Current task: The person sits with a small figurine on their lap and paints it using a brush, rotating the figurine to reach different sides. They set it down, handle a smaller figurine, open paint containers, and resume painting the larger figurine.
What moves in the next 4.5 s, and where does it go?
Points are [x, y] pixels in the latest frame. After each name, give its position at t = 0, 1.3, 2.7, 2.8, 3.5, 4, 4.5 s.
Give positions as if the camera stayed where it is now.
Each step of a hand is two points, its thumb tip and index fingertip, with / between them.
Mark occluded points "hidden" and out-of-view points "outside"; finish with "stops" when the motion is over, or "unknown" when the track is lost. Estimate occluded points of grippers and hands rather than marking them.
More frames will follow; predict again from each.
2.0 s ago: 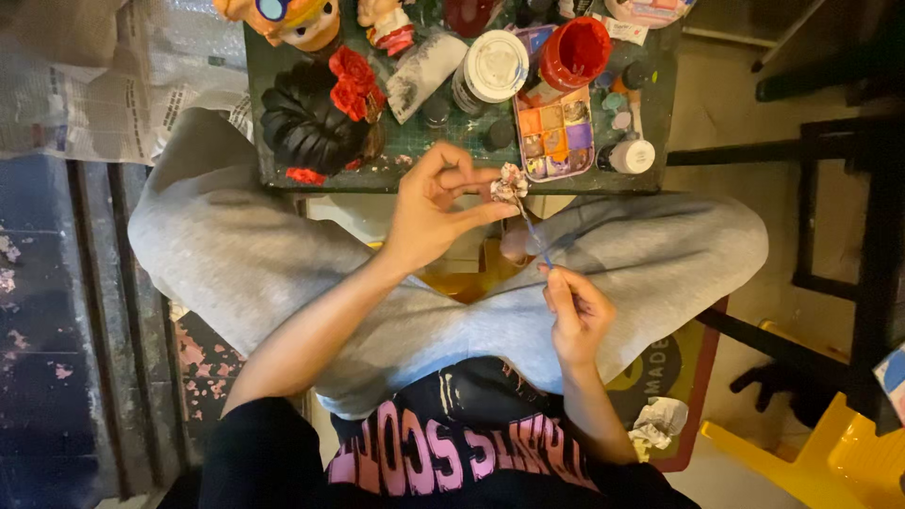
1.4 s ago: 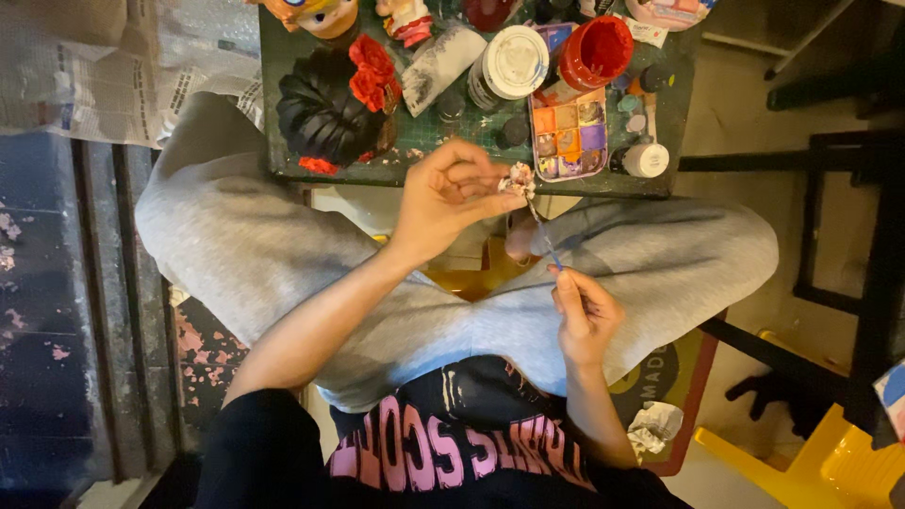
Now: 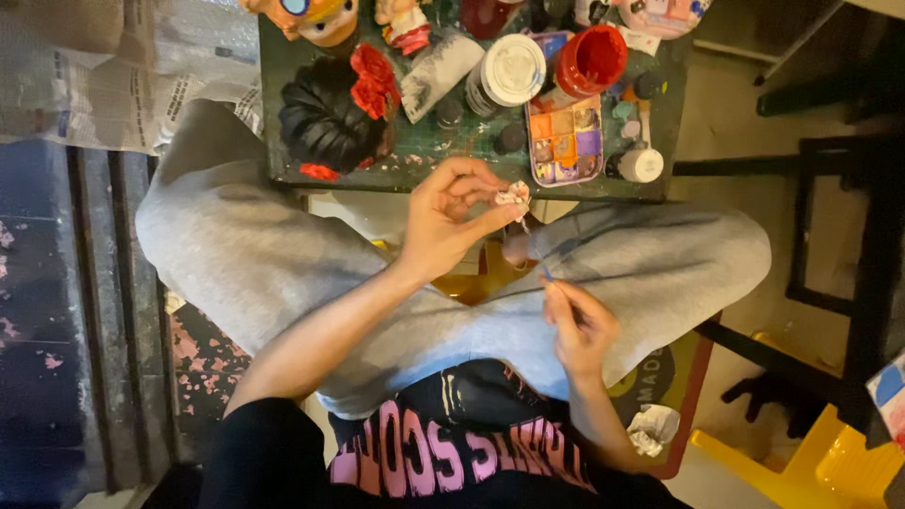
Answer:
thin blue paintbrush: [539, 260] outside [563, 213] [562, 216] [551, 245] [536, 255] [584, 201]
crumpled paint-stained tissue: [513, 198] [536, 200] [502, 178] [503, 179] [505, 206] [487, 215] [479, 193]
left hand: [510, 214]/[494, 178] [536, 214]/[522, 202] [493, 197]/[464, 160] [495, 197]/[464, 162] [504, 208]/[469, 178] [486, 217]/[454, 197] [483, 199]/[465, 177]
right hand: [554, 297]/[551, 284] outside [591, 232]/[588, 225] [585, 233]/[588, 224] [580, 263]/[563, 282] [555, 279]/[557, 268] [589, 223]/[581, 226]

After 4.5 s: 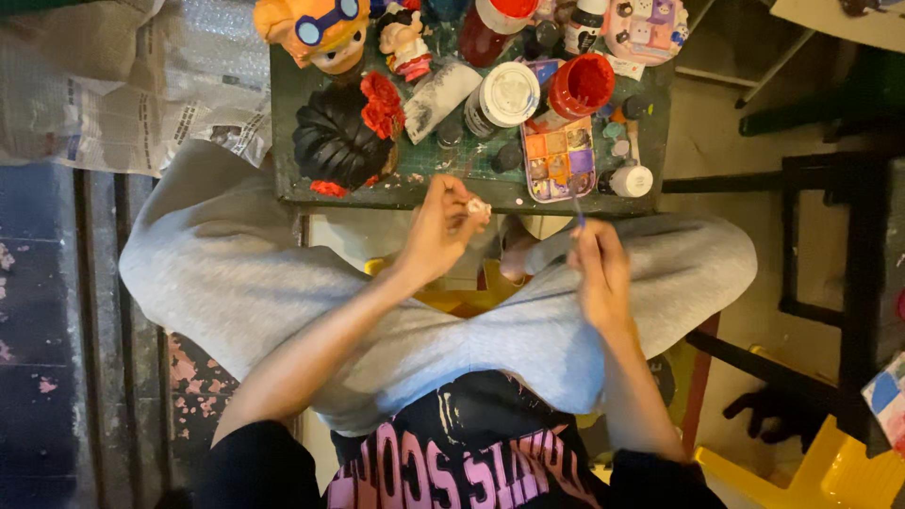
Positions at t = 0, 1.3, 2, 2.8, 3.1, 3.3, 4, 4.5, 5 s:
thin blue paintbrush: [580, 216] hidden [649, 10] [604, 31] [637, 11] [659, 9] [678, 9] [661, 28] [678, 21]
crumpled paint-stained tissue: [478, 209] hidden [546, 188] hidden hidden hidden hidden hidden hidden
white jar lid with red paint inside: [509, 6] outside [638, 58] [603, 79] [626, 83] [641, 81] [646, 91] [640, 96] [642, 98]
red paint jar: [578, 91] [578, 91] [574, 92] [565, 98] [584, 94] [591, 91] [601, 94] [592, 98] [591, 97]
left hand: [482, 215]/[464, 194] [502, 237]/[496, 210] [569, 186]/[521, 110] [561, 152]/[523, 84] [574, 134]/[553, 67] [582, 120]/[568, 56] [579, 133]/[581, 59] [570, 135]/[575, 63] [571, 139]/[571, 66]
right hand: [585, 237]/[577, 240] [508, 20]/outside [626, 101]/[655, 31] [586, 114]/[612, 37] [609, 116]/[637, 48] [617, 116]/[640, 43] [622, 86]/[672, 53] [612, 113]/[655, 55] [613, 90]/[662, 43]

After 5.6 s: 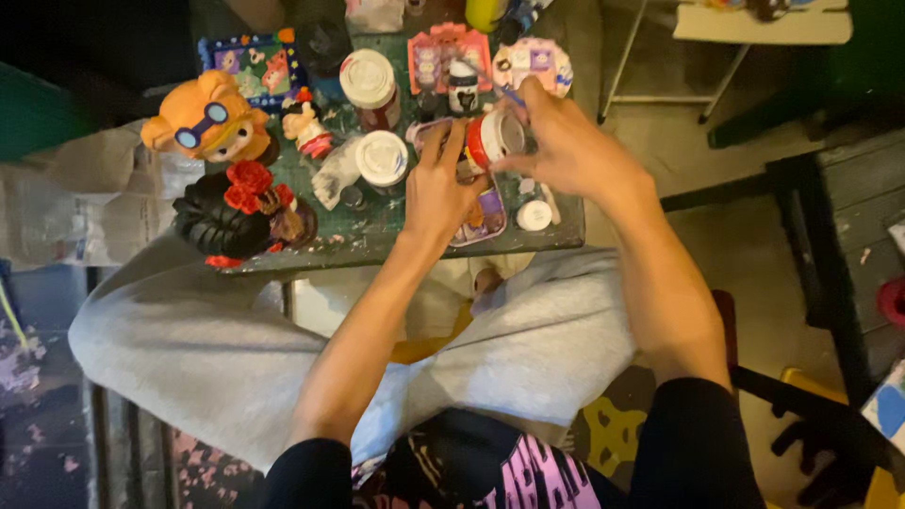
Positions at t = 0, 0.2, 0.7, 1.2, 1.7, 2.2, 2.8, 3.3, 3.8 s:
thin blue paintbrush: [512, 96] [501, 88] [505, 98] [500, 96] [499, 83] [491, 101] [516, 79] [511, 56] [572, 80]
white jar lid with red paint inside: [503, 136] [497, 138] [499, 133] [497, 137] [488, 135] [482, 142] [488, 125] [481, 117] [466, 126]
red paint jar: [474, 146] [469, 148] [474, 146] [475, 150] [472, 153] [469, 159] [480, 154] [469, 144] [456, 139]
left hand: [484, 181]/[461, 120] [484, 183]/[457, 121] [490, 171]/[460, 114] [491, 179]/[460, 122] [493, 174]/[458, 123] [492, 180]/[458, 124] [502, 176]/[461, 123] [501, 265]/[492, 259] [397, 313]/[370, 305]
right hand: [492, 170]/[516, 103] [477, 154]/[518, 91] [490, 168]/[523, 98] [489, 170]/[512, 105] [495, 173]/[514, 106] [489, 178]/[502, 104] [486, 156]/[517, 91] [485, 147]/[517, 82] [514, 135]/[538, 86]

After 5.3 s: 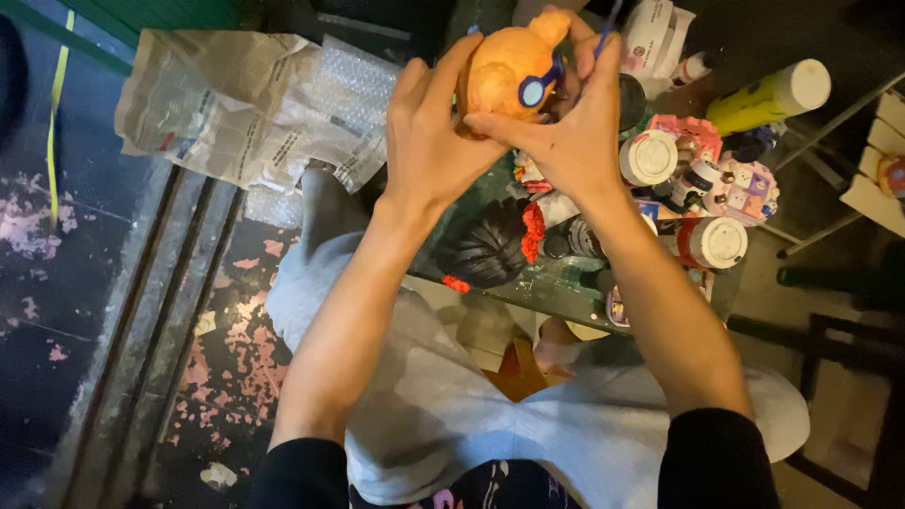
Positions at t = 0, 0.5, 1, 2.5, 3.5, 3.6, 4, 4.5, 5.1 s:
thin blue paintbrush: [608, 25] outside outside outside outside outside outside [722, 8] [696, 20]
crumpled paint-stained tissue: hidden hidden hidden [442, 201] hidden hidden hidden hidden [409, 97]
orange bear-hooded figurine with goggles: [509, 82] [574, 87] [605, 125] [600, 110] [513, 46] [503, 36] [491, 47] [481, 60] [485, 68]
left hand: [509, 112]/[476, 27] [478, 180]/[451, 47] [517, 246]/[508, 116] [492, 207]/[527, 198] [530, 152]/[446, 10] [528, 115]/outside [484, 98]/[477, 38] [460, 93]/[467, 47] [475, 114]/[467, 58]
right hand: [486, 120]/[572, 64] [689, 73]/[638, 15] [741, 116]/[621, 9] [757, 68]/outside [508, 75]/[577, 1] [524, 59]/outside [656, 8]/[631, 13] [652, 44]/[660, 69] [598, 77]/[634, 76]

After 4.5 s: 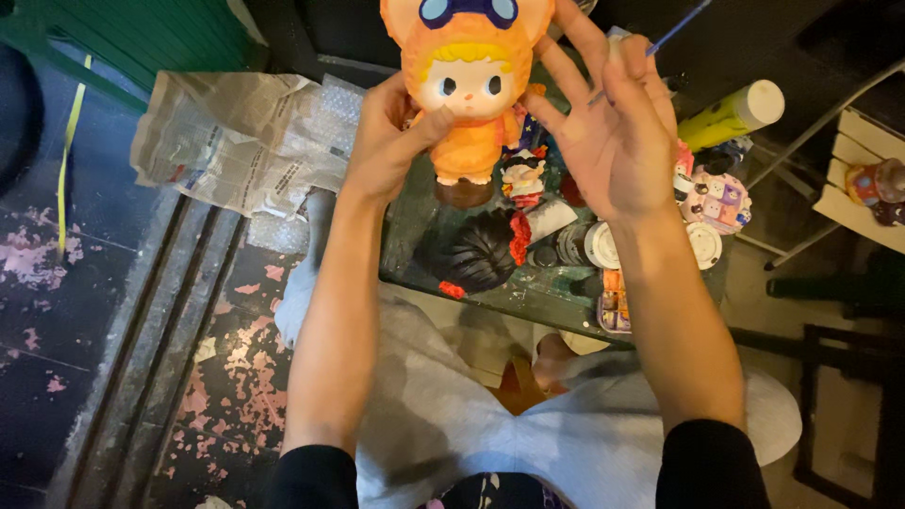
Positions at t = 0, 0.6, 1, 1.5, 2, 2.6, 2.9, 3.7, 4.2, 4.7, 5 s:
thin blue paintbrush: [670, 34] [650, 45] [640, 50] [630, 52] [589, 70] [550, 99] [591, 103] [620, 243] [614, 296] [633, 311] [677, 334]
orange bear-hooded figurine with goggles: [468, 85] [473, 94] [475, 91] [472, 96] [465, 128] [464, 153] [460, 146] [456, 160] [493, 220] stops
left hand: [451, 115]/[456, 76] [465, 135]/[456, 86] [464, 129]/[458, 69] [469, 119]/[457, 77] [474, 153]/[446, 70] [473, 172]/[448, 96] [469, 171]/[448, 96] [450, 187]/[417, 110] [430, 248]/[401, 195] [490, 271]/[448, 208] [464, 250]/[449, 230]
right hand: [614, 65]/[623, 86] [571, 96]/[603, 94] [564, 98]/[593, 96] [540, 104]/[572, 95] [542, 96]/[556, 104] [522, 147]/[546, 146] [546, 146]/[571, 146] [645, 269]/[636, 292] [622, 308]/[626, 291] [638, 316]/[648, 309] [679, 335]/[686, 327]

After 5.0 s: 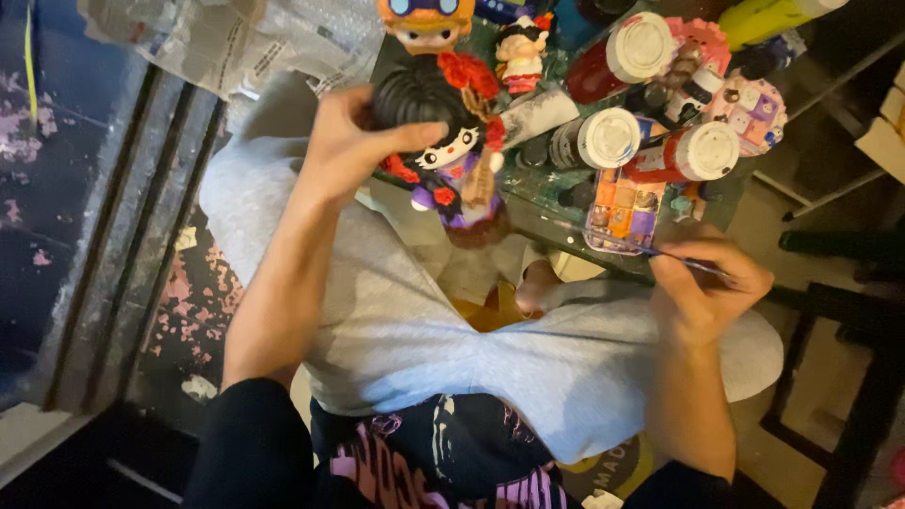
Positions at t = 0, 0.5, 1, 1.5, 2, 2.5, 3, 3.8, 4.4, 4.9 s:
thin blue paintbrush: [662, 254] [637, 266] [588, 259] [580, 250] [576, 253] [525, 339] [552, 344] [613, 374] [621, 321] [619, 319]
black-haired figurine with red roses: [447, 143] [462, 179] [436, 140] [434, 135] [433, 136] [469, 165] [471, 169] [489, 154] [494, 168] [490, 169]
left hand: [436, 134]/[425, 114] [465, 169]/[453, 152] [463, 136]/[402, 114] [461, 125]/[390, 116] [447, 125]/[393, 114] [449, 128]/[451, 120] [440, 137]/[450, 121] [440, 91]/[479, 88] [459, 161]/[468, 101] [456, 168]/[465, 97]
right hand: [663, 256]/[673, 248] [661, 263]/[667, 256] [604, 250]/[611, 245] [589, 245]/[591, 242] [589, 249]/[593, 244] [538, 321]/[531, 330] [574, 313]/[561, 328] [639, 354]/[625, 365] [649, 263]/[633, 284] [646, 261]/[629, 283]

